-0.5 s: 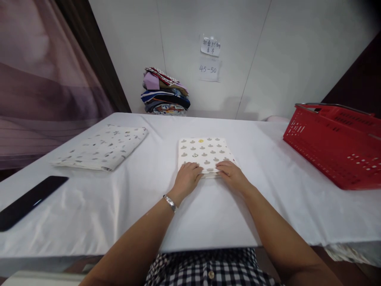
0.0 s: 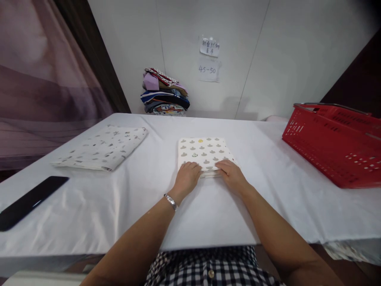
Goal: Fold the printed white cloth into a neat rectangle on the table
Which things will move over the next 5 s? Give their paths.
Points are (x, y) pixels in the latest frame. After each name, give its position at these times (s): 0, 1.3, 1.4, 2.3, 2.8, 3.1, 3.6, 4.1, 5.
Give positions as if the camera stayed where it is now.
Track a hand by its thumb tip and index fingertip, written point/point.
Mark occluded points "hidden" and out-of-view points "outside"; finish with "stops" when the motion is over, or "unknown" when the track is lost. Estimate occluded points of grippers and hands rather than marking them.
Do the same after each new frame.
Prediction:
left hand: (201, 171)/(202, 172) (202, 173)/(203, 170) (202, 172)/(202, 171) (193, 176)/(204, 170) (197, 173)/(199, 172) (187, 176)/(189, 171) (183, 175)/(184, 173) (182, 171)/(184, 176) (179, 178)/(185, 172)
right hand: (219, 170)/(213, 168) (219, 170)/(213, 168) (218, 172)/(212, 168) (220, 171)/(213, 168) (218, 173)/(210, 168) (218, 172)/(210, 169) (211, 178)/(205, 177) (208, 178)/(202, 171) (197, 177)/(190, 173)

